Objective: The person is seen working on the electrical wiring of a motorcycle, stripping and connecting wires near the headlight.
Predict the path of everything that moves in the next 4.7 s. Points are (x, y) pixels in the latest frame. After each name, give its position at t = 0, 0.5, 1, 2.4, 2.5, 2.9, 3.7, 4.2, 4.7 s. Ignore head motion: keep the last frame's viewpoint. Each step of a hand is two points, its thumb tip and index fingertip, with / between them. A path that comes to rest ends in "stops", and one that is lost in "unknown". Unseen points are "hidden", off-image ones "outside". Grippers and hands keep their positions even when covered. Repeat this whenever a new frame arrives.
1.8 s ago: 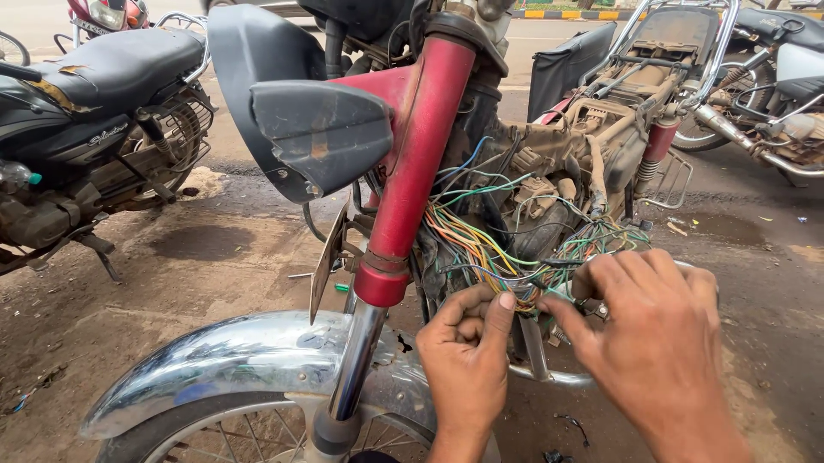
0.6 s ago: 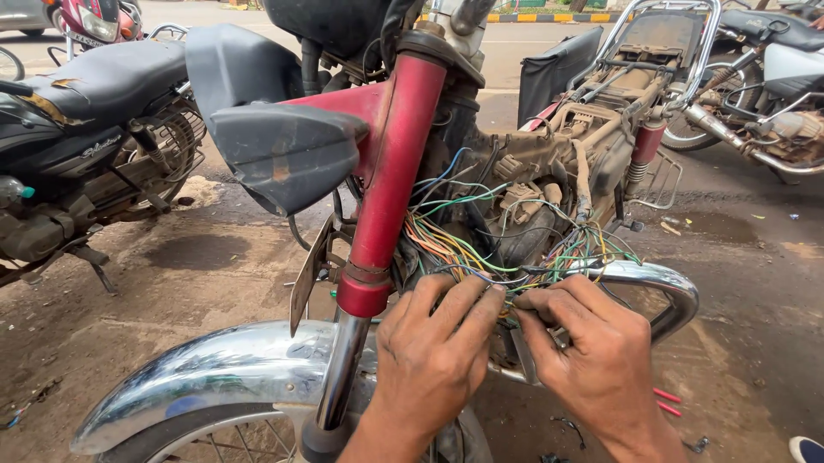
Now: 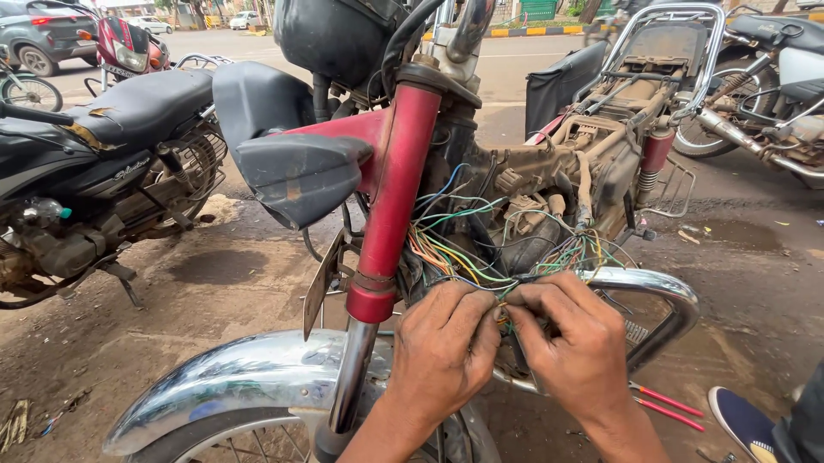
multicolored wiring harness: (502, 286) (501, 286) (501, 285) (498, 284) (498, 284) (497, 287) (512, 289) (514, 274) (504, 289)
left hand: (492, 315)/(489, 297) (495, 316)/(491, 301) (496, 307)/(495, 298) (488, 320)/(488, 306) (488, 320)/(488, 307) (490, 326)/(487, 302) (503, 315)/(486, 304) (500, 238)/(487, 237) (494, 266)/(482, 261)
right hand: (515, 304)/(521, 290) (513, 314)/(512, 295) (514, 308)/(513, 289) (514, 312)/(512, 294) (512, 316)/(510, 297) (510, 325)/(509, 306) (635, 302)/(639, 287) (570, 340)/(567, 325) (549, 400)/(557, 375)

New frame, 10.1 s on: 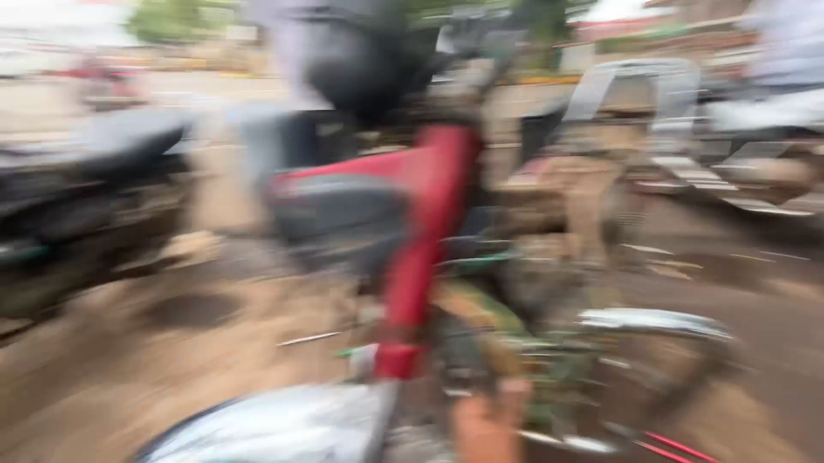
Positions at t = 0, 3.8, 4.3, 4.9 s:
multicolored wiring harness: (515, 350) hidden hidden (450, 348)
right hand: (588, 451)/(555, 420) outside outside (713, 251)/(683, 222)

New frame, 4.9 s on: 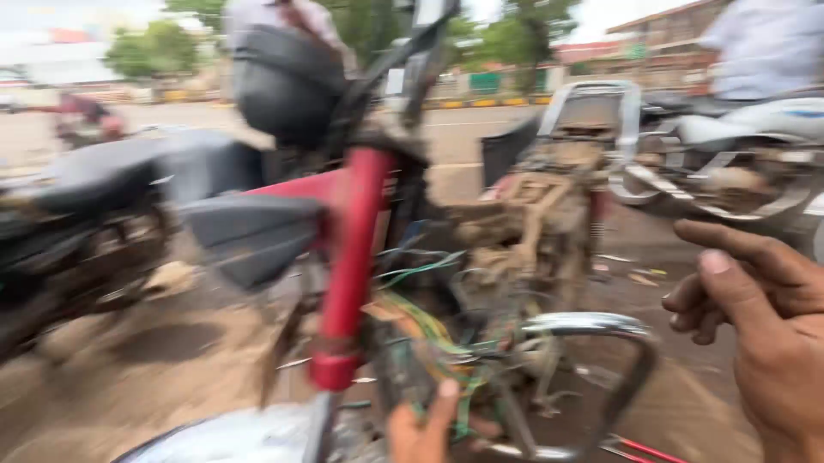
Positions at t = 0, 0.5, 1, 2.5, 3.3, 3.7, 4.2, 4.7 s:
multicolored wiring harness: (457, 356) (431, 362) (423, 373) (454, 368) (452, 366) (433, 358) (430, 335) (455, 346)
left hand: (432, 386)/(422, 373) (413, 375)/(421, 354) (408, 396)/(404, 361) (442, 395)/(419, 357) (437, 385)/(430, 357) (414, 383)/(448, 378) (394, 384)/(436, 368) (438, 384)/(439, 361)
right hand: (700, 258)/(673, 230) (443, 344)/(434, 325) (418, 359)/(406, 327) (588, 276)/(583, 269) (539, 273)/(541, 250) (414, 327)/(434, 294) (449, 313)/(452, 274) (511, 345)/(497, 299)

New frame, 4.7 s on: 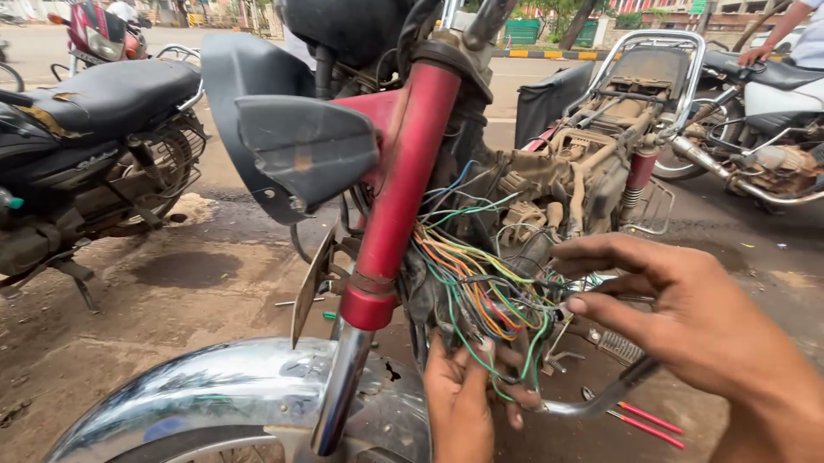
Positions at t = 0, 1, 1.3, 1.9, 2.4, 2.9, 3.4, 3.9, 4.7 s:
multicolored wiring harness: (509, 302) (499, 309) (486, 309) (491, 310) (488, 309) (485, 310) (484, 308) (483, 312) (489, 302)
left hand: (489, 339)/(486, 317) (507, 323)/(510, 324) (501, 344)/(499, 337) (503, 337)/(506, 334) (498, 331)/(498, 328) (495, 331)/(494, 327) (496, 327)/(500, 325) (493, 324)/(497, 322) (486, 309)/(507, 321)
right hand: (574, 305)/(559, 258) (592, 389)/(563, 341) (551, 220)/(551, 216) (576, 174)/(570, 193) (617, 197)/(634, 183) (581, 279)/(586, 290) (605, 259)/(619, 239) (548, 232)/(557, 206) (546, 220)/(543, 217)

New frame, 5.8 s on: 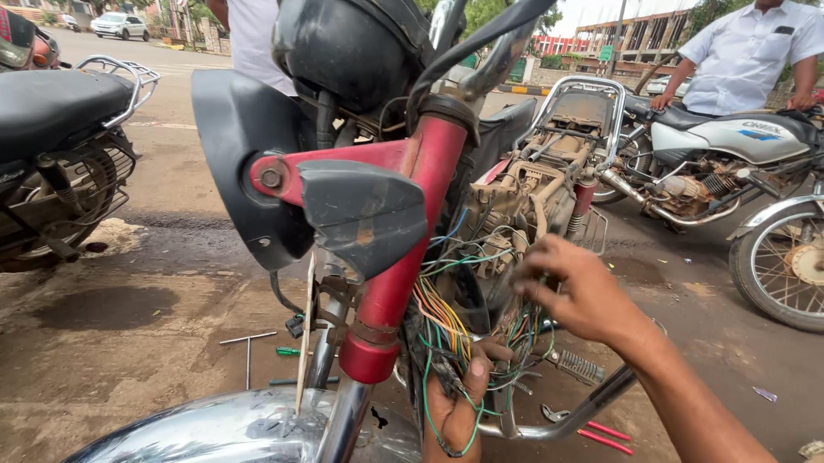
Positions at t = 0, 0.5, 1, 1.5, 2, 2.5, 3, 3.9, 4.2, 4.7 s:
left hand: (480, 358)/(494, 357) (485, 360)/(495, 358) (482, 363)/(503, 364) (471, 365)/(496, 353) (475, 350)/(500, 352) (440, 350)/(484, 352) (442, 351)/(472, 352) (451, 359)/(480, 367) (472, 345)/(501, 351) (460, 347)/(489, 354)
right hand: (522, 306)/(508, 290) (578, 236)/(575, 222) (653, 358)/(649, 343) (641, 259)/(638, 267) (577, 324)/(572, 288) (525, 296)/(517, 280) (474, 431)/(466, 403) (526, 264)/(534, 250) (575, 237)/(563, 241) (564, 280)/(551, 286)

